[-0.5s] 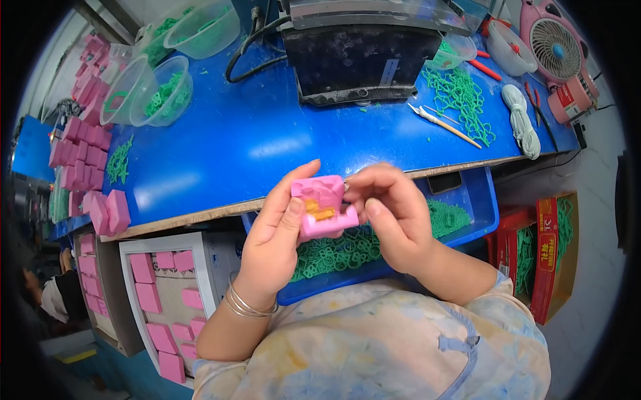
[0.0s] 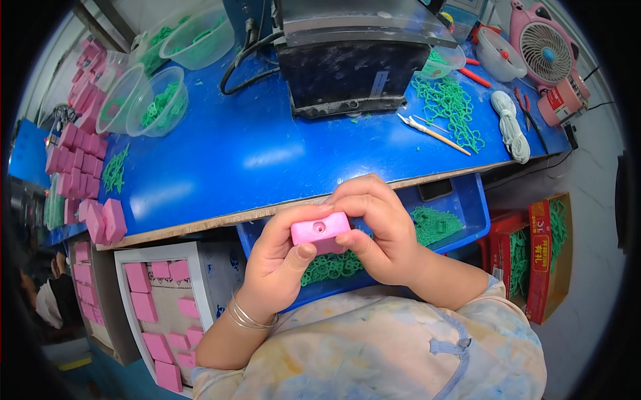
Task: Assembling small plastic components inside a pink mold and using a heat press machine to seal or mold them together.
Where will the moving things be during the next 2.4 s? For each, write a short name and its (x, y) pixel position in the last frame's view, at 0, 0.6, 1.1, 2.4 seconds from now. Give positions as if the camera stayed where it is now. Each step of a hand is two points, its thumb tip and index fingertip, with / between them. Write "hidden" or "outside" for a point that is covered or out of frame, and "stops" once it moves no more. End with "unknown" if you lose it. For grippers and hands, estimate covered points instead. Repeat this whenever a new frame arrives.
pink silicone mold: (320, 232) (244, 190) (302, 186) (369, 93)
pink silicone mold: hidden outside hidden (213, 158)
clear plastic sheet: (363, 25) (375, 42) (341, 227) (368, 210)
left hand: (313, 248)/(322, 204) (246, 232)/(240, 160) (308, 225)/(271, 138) (241, 170)/(192, 141)
right hand: (334, 234)/(335, 209) (452, 45)/(398, 58) (392, 269)/(340, 221) (485, 267)/(404, 200)

